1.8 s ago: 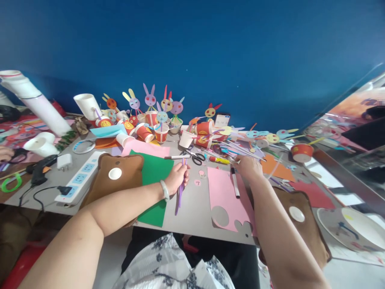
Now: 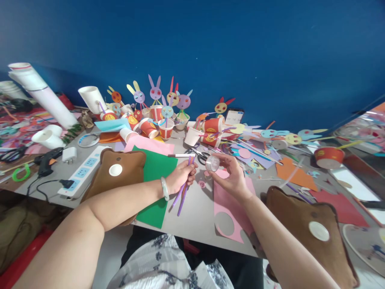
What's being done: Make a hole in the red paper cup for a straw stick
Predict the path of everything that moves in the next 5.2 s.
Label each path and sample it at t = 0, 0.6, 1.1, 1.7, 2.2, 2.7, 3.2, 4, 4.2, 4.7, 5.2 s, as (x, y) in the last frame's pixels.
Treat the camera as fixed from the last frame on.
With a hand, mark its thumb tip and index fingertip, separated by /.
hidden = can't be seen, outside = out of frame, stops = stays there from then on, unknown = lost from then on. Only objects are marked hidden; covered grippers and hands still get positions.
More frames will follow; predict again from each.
roll of clear tape: (212, 164) (210, 167) (207, 167) (209, 171) (210, 172) (210, 173) (211, 173) (214, 174) (213, 173) (205, 169) (202, 166)
left hand: (197, 165)/(196, 166) (197, 168)/(192, 168) (207, 168)/(201, 170) (208, 170)/(206, 173) (209, 173)/(204, 175) (209, 175)/(203, 175) (207, 179)/(208, 175) (209, 176)/(211, 177) (209, 174)/(208, 175) (203, 162)/(194, 171) (200, 159)/(192, 170)
right hand: (208, 171)/(215, 156) (208, 175)/(221, 152) (205, 177)/(214, 150) (211, 172)/(207, 162) (212, 173)/(213, 170) (212, 173)/(211, 165) (211, 170)/(208, 168) (212, 171)/(214, 170) (213, 171)/(210, 170) (206, 178)/(208, 171) (210, 172)/(211, 177)

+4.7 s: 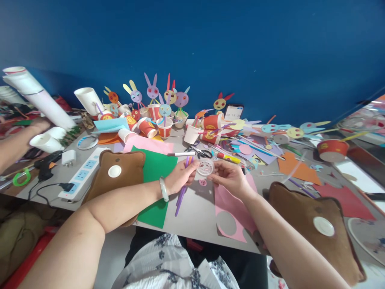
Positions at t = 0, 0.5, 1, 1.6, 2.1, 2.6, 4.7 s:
roll of clear tape: (205, 167) (202, 164) (208, 167) (212, 173) (207, 167) (206, 170) (203, 171)
left hand: (202, 160)/(193, 169) (199, 157)/(192, 168) (204, 162)/(194, 172) (211, 177)/(207, 174) (209, 166)/(202, 171) (209, 167)/(203, 174) (204, 165)/(202, 171)
right hand: (207, 176)/(208, 169) (210, 170)/(211, 175) (209, 172)/(208, 161) (216, 162)/(210, 164) (212, 170)/(210, 162) (215, 176)/(206, 174) (217, 163)/(218, 152)

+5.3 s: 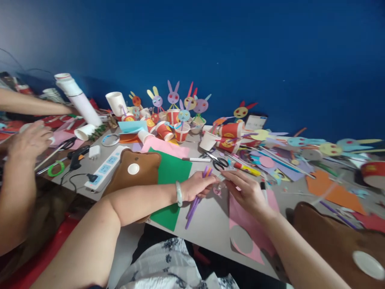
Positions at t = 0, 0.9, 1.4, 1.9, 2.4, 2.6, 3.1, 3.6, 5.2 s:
white paper cup with pink straw and orange bunny: (208, 141) (208, 141) (208, 141) (208, 141) (208, 141) (203, 139) (198, 133) stops
red paper cup with yellow bunny: (232, 131) (232, 131) (232, 131) (232, 131) (232, 131) (232, 131) (232, 131) (232, 131) (270, 124)
red paper cup with teal-eared red bunny: (229, 144) (229, 144) (229, 144) (229, 144) (229, 144) (229, 144) (229, 144) (229, 144) (276, 139)
left hand: (224, 179)/(213, 183) (223, 183)/(213, 185) (221, 178)/(208, 181) (216, 173)/(211, 180) (219, 173)/(209, 179) stops
right hand: (227, 181)/(219, 173) (224, 182)/(217, 172) (224, 180)/(219, 174) (233, 166)/(231, 169) (216, 143)/(221, 135) (210, 138)/(211, 138) (201, 135)/(201, 128) (228, 144)/(229, 142) (276, 132)/(281, 132)

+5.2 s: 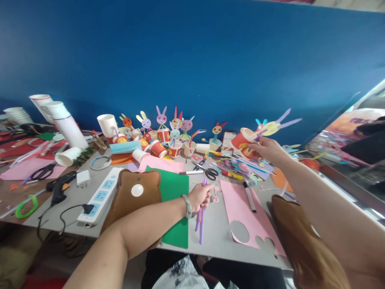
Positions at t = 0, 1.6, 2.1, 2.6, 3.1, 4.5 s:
red paper cup with yellow bunny: (242, 140) (225, 197) stops
red paper cup with teal-eared red bunny: (248, 150) (232, 181) stops
white paper cup with blue-eared orange bunny: (203, 149) (203, 146) (203, 144) (194, 141) (198, 141) (198, 141)
right hand: (247, 145)/(250, 144) (208, 146)/(210, 150) (208, 147)/(207, 147) (198, 148)/(197, 147) (197, 150)/(195, 150) (190, 129)/(193, 131)

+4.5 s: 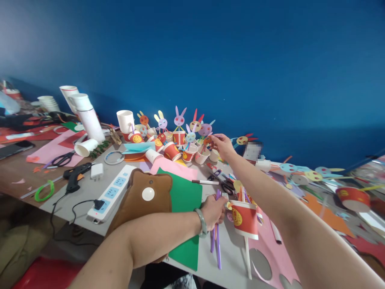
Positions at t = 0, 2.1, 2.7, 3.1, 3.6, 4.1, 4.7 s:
white paper cup with blue-eared orange bunny: (229, 154) (229, 154) (229, 154) (229, 154) (229, 158) (219, 152) (217, 148)

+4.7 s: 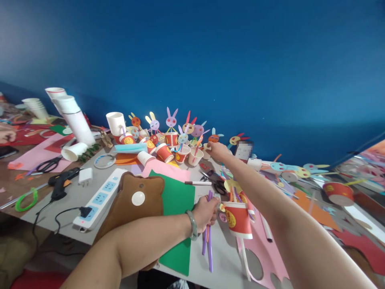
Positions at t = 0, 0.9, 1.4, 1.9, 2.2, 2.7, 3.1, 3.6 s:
red paper cup with teal-eared red bunny: (247, 203) (247, 203) (247, 203) (247, 203) (253, 214) (257, 175) (226, 162) (219, 160)
right hand: (207, 150)/(207, 148) (208, 165)/(207, 166) unknown

